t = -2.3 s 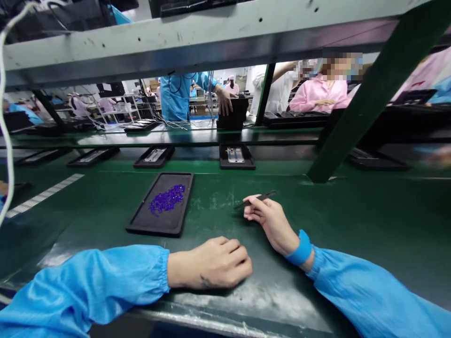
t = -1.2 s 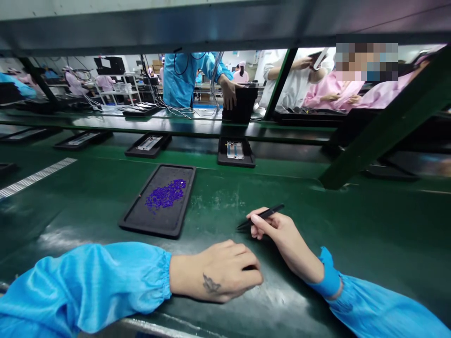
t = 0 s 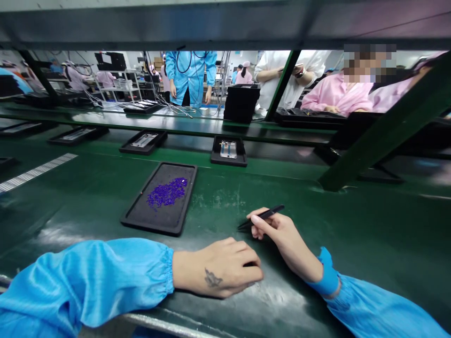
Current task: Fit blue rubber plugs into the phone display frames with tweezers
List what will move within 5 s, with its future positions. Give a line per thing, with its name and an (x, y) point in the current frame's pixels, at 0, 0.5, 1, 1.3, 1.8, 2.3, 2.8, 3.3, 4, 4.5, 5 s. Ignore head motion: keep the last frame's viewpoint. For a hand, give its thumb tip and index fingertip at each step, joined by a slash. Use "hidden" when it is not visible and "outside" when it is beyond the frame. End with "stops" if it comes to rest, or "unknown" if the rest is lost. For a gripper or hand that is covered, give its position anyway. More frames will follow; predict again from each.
black tweezers: (261, 217) (261, 218) (261, 218) (261, 218) (263, 213) (259, 215) (258, 219) (257, 222) stops
left hand: (254, 283)/(256, 277) (253, 283)/(254, 277) (254, 284)/(252, 277) (255, 286)/(248, 277) (261, 290)/(263, 285) (266, 288)/(258, 282) outside outside outside stops
right hand: (251, 213)/(249, 220) (250, 215)/(248, 220) (250, 214)/(248, 221) (249, 214)/(248, 220) (246, 214)/(246, 217) (247, 216)/(246, 219) (247, 219)/(246, 224) (246, 219)/(248, 226) (244, 222)/(245, 228) stops

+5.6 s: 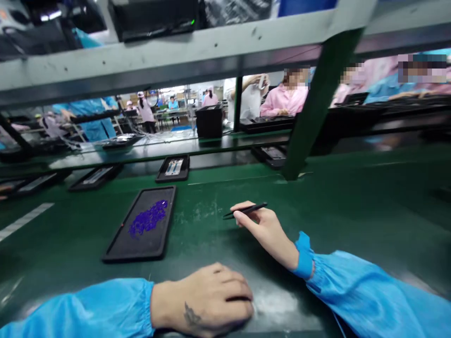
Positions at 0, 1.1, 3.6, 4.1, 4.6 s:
black tweezers: (246, 210) (256, 298) hidden hidden hidden
black foam tray: (273, 155) (259, 161) (227, 279) stops
silver phone display frame: (273, 152) (256, 156) hidden (216, 249) (216, 249)
left hand: (238, 319)/(248, 307) (246, 174)/(245, 168) (130, 230)/(133, 233) (134, 231)/(131, 236) (135, 233)/(132, 239)
right hand: (234, 213)/(231, 215) (245, 287)/(238, 280) unknown

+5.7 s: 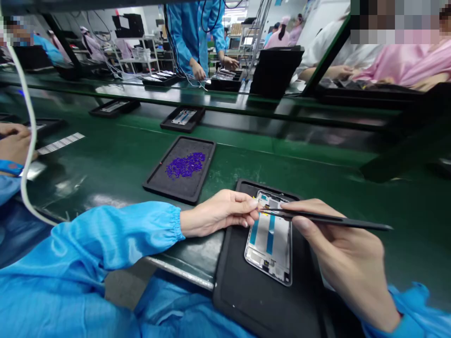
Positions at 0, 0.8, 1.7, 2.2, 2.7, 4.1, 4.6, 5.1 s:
black tweezers: (326, 219) (316, 218) (321, 191) (300, 193) (300, 198) (302, 198) (301, 199) (299, 201)
silver phone display frame: (270, 238) (270, 238) (274, 238) (274, 253) (268, 247) (266, 240) stops
small blue rubber plug: (259, 207) (258, 207) (283, 194) (263, 203) stops
left hand: (266, 201)/(259, 212) (266, 201)/(258, 211) (263, 279)/(257, 265) (271, 299)/(259, 286) (265, 291)/(256, 289) stops
right hand: (294, 212)/(284, 207) (285, 211)/(276, 206) (314, 182)/(306, 191) (285, 191)/(281, 194) (280, 197)/(275, 200) (280, 199)/(275, 201) stops

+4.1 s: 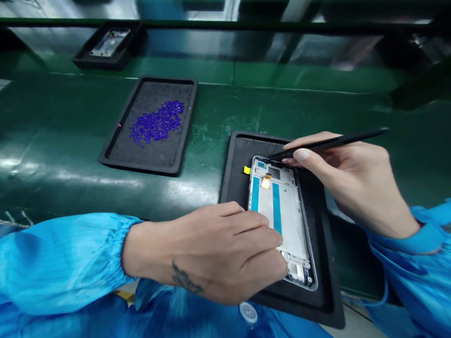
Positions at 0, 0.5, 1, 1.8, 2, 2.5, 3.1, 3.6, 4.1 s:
black tweezers: (328, 144) (328, 145) (324, 149) (370, 121) (427, 99) outside (345, 242) (247, 250) hidden
black foam tray: (279, 225) (279, 225) (279, 225) (276, 226) (270, 223) (252, 116) (253, 56) (230, 56) (230, 56)
silver phone display frame: (280, 221) (280, 220) (281, 222) (264, 209) (259, 205) (243, 111) (248, 52) (229, 50) (229, 50)
black foam tray: hidden (421, 48) (421, 48) (421, 48) (421, 48) (421, 48) (421, 48) (421, 48) (407, 48)
left hand: (274, 268)/(257, 261) (274, 269)/(259, 261) (276, 271)/(260, 262) (265, 295)/(251, 262) (250, 314)/(234, 274) (238, 151)/(231, 143) (241, 80)/(246, 66) (333, 97)/(334, 91) (389, 88)/(397, 73)
right hand: (293, 150)/(285, 153) (291, 151)/(282, 152) (291, 151)/(281, 155) (333, 119)/(324, 119) (391, 92)/(370, 99) (401, 217)/(409, 208) (323, 232)/(302, 221) (254, 276)/(246, 262) (256, 254)/(253, 255)

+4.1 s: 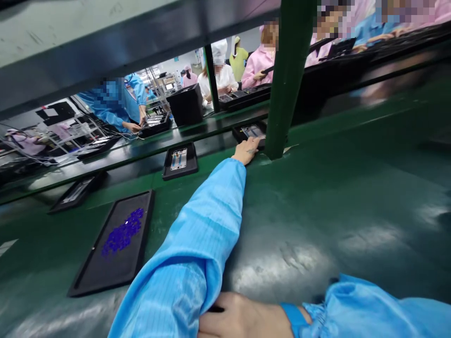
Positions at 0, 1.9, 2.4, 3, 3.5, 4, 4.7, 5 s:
black tweezers: hidden hidden hidden (215, 189) (207, 224) (207, 215) (216, 199) (218, 199)
black foam tray: (253, 135) (205, 295) stops
silver phone display frame: (254, 131) (204, 264) stops
left hand: (259, 152)/(257, 145) (97, 249)/(101, 250) (104, 248)/(104, 254) (156, 243)/(160, 245) (174, 248)/(179, 240) (177, 250)/(181, 249) (211, 276)/(206, 277) (201, 275)/(202, 281)

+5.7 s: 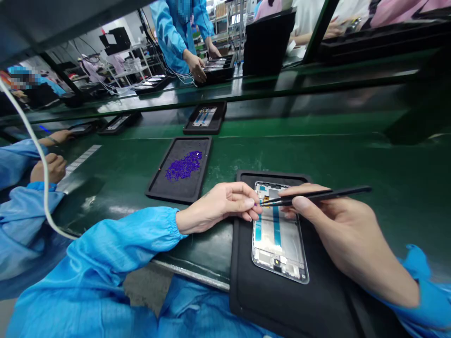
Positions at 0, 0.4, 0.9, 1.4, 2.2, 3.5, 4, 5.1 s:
black tweezers: (316, 195) (307, 194) (307, 195) (321, 166) (300, 178) (299, 179) (299, 181) (301, 186)
silver phone display frame: (278, 232) (278, 232) (278, 232) (279, 231) (295, 249) (298, 250) (300, 251) (289, 250)
small blue rubber plug: (259, 204) (258, 205) (258, 206) (277, 178) (262, 193) (261, 193) (262, 193) (262, 198)
left hand: (265, 203)/(257, 201) (264, 206)/(259, 202) (265, 208)/(260, 203) (279, 296)/(270, 272) (283, 318)/(277, 258) (278, 321)/(280, 268) (278, 311)/(281, 271) (285, 313)/(269, 274)
right hand: (288, 195)/(281, 203) (284, 193)/(275, 193) (284, 194)/(280, 205) (299, 163)/(296, 167) (278, 181)/(277, 184) (279, 183)/(275, 184) (277, 184)/(274, 187) (279, 189)/(276, 193)

